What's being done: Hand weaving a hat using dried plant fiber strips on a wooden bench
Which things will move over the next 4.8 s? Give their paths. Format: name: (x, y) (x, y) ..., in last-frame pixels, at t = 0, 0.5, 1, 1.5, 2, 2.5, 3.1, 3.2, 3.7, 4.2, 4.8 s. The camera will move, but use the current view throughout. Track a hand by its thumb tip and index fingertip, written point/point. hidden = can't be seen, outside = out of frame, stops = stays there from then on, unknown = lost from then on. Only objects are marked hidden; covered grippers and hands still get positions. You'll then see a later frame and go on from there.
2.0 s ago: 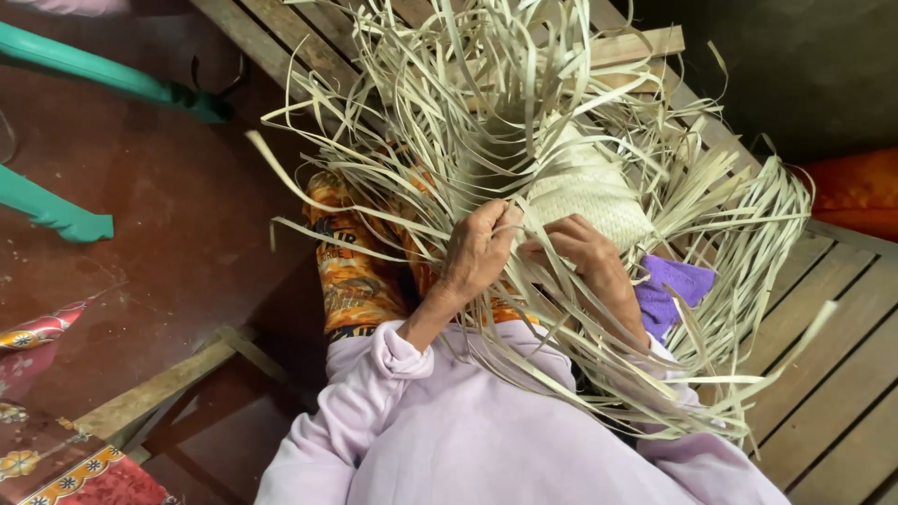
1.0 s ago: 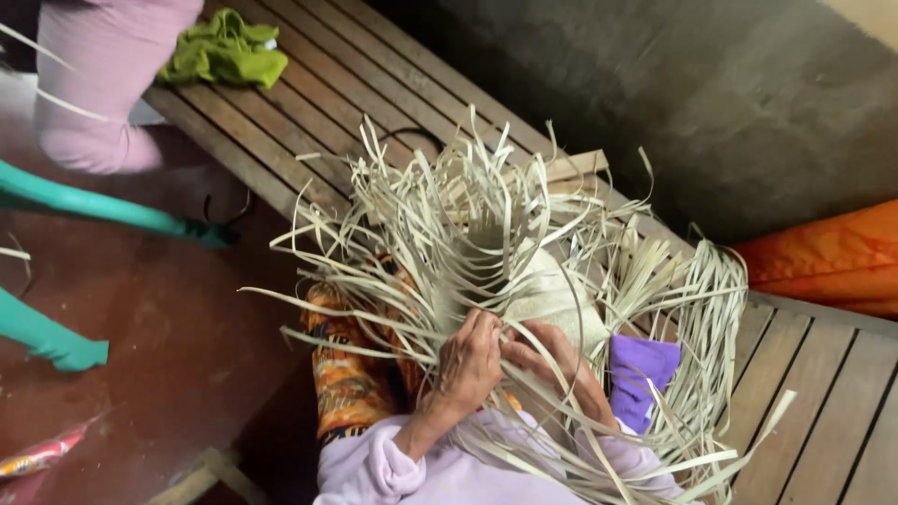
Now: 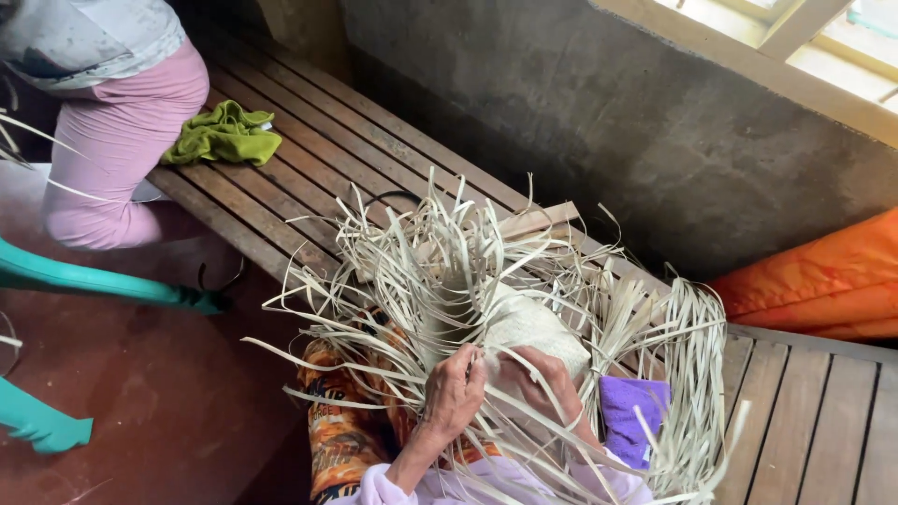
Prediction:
partly woven straw hat with loose fiber strips: (491, 323) (489, 318) (494, 323) (502, 325) (489, 333) (488, 322) (499, 317) (496, 317) (492, 318) (513, 330) (522, 345)
left hand: (478, 359)/(478, 367) (476, 367)/(477, 370) (473, 367)/(473, 390) (493, 369)/(485, 398) (478, 359)/(474, 371) (480, 354)/(476, 354) (482, 354)/(480, 342) (479, 355)/(476, 342) (473, 350)/(470, 358) (485, 362)/(495, 360) (471, 369)/(465, 373)
right hand: (508, 364)/(500, 357) (500, 364)/(502, 359) (494, 353)/(493, 355) (588, 384)/(499, 398) (553, 314)/(536, 293) (518, 323)/(529, 293) (487, 344)/(481, 332) (484, 343)/(485, 349) (483, 348)/(477, 344) (483, 387)/(484, 389) (602, 348)/(580, 331)

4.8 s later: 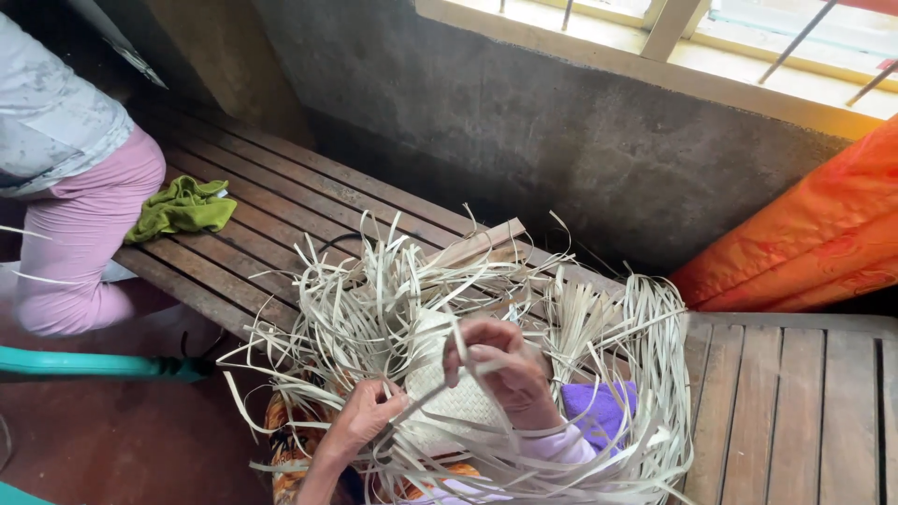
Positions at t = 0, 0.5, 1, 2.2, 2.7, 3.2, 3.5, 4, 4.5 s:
partly woven straw hat with loose fiber strips: (432, 368) (436, 359) (437, 358) (428, 355) (417, 359) stops
left hand: (406, 398)/(401, 403) (402, 400)/(401, 412) (404, 407)/(397, 410) (401, 405)/(406, 404) (399, 415)/(407, 415) (393, 423)/(402, 419) (395, 412)/(397, 420) stops
right hand: (471, 359)/(451, 346) (398, 401)/(396, 403) (398, 407)/(399, 407) (397, 386)/(414, 388) (392, 416)/(393, 417) (382, 431)/(381, 418) (380, 428)/(379, 419) (398, 424)/(398, 420) (406, 424)/(419, 426)

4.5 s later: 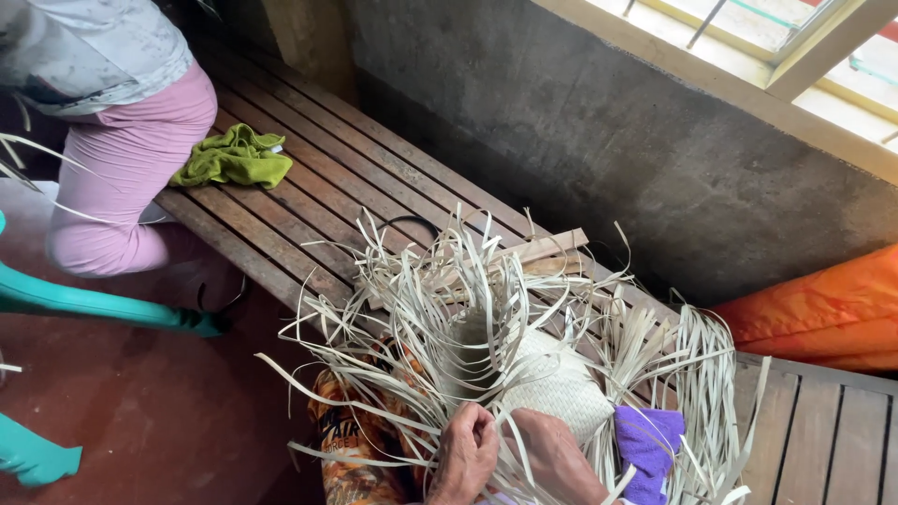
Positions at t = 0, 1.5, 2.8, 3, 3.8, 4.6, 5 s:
left hand: (490, 425)/(488, 430) (481, 411)/(484, 412) (485, 404)/(489, 409) (485, 406)/(492, 408) (484, 405)/(488, 410) (482, 412)/(488, 403) (494, 403)/(489, 409)
right hand: (504, 440)/(516, 444) (487, 405)/(484, 394) (511, 413)/(502, 401) (502, 411)/(502, 409) (501, 419)/(498, 411) (496, 405)/(499, 408) (482, 401)/(482, 395)

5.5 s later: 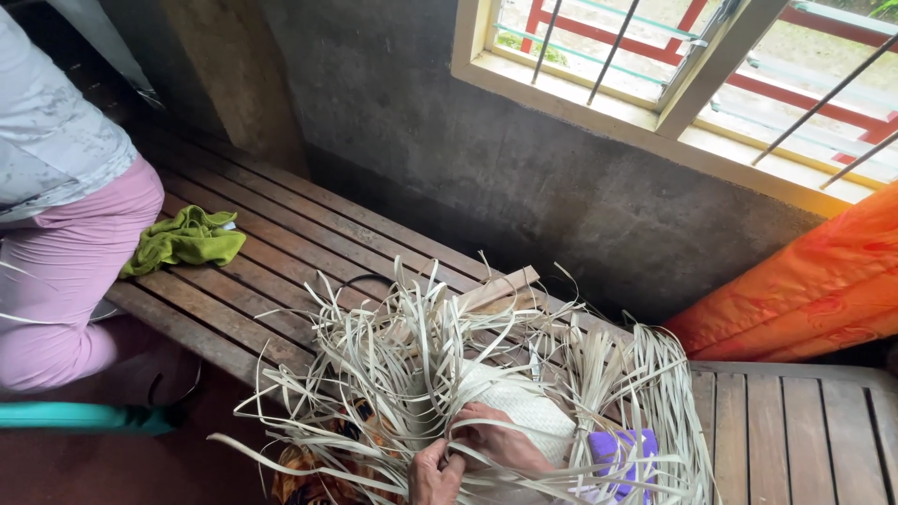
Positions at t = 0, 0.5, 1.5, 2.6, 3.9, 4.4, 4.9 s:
partly woven straw hat with loose fiber strips: (466, 407) (467, 406) (480, 403) (481, 401) (487, 406) (496, 413) (508, 410)
left hand: (458, 454)/(449, 467) (457, 448)/(464, 456) (464, 442)/(458, 429) (462, 439)/(448, 436) (487, 420)/(472, 432) (484, 428)/(473, 442) (480, 444)/(485, 444)
right hand: (457, 438)/(453, 435) (458, 447)/(465, 446) (477, 443)/(469, 434) (476, 444)/(479, 432) (576, 442)/(565, 460) outside (617, 474)/(592, 474)

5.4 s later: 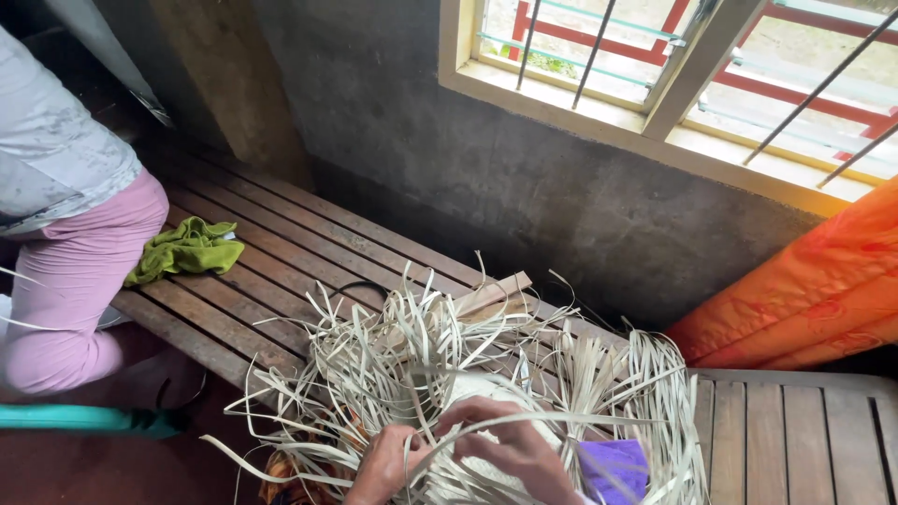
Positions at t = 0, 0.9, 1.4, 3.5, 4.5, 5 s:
left hand: (439, 449)/(426, 463) (419, 464)/(423, 464) (416, 470)/(419, 473) (351, 475)/(336, 440) unknown
right hand: (453, 437)/(436, 433) (423, 452)/(416, 449) (424, 447)/(425, 457) (442, 464)/(434, 467) (436, 476)/(438, 473) (440, 480)/(445, 477)

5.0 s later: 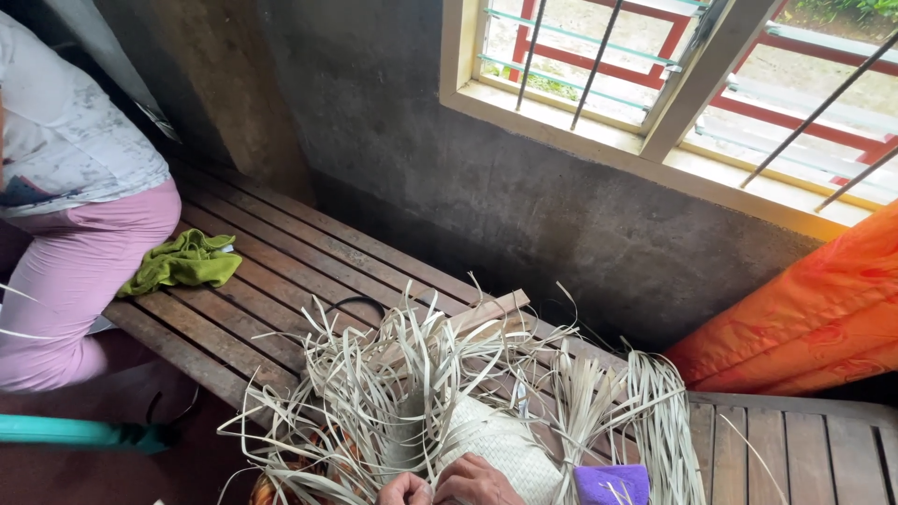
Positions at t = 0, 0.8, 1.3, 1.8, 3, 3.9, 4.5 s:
right hand: outside/(436, 502) (445, 495)/(458, 502) (454, 469)/(457, 474) (441, 429)/(455, 446) (445, 486)/(453, 485) (450, 475)/(465, 491) (437, 447)/(439, 461)

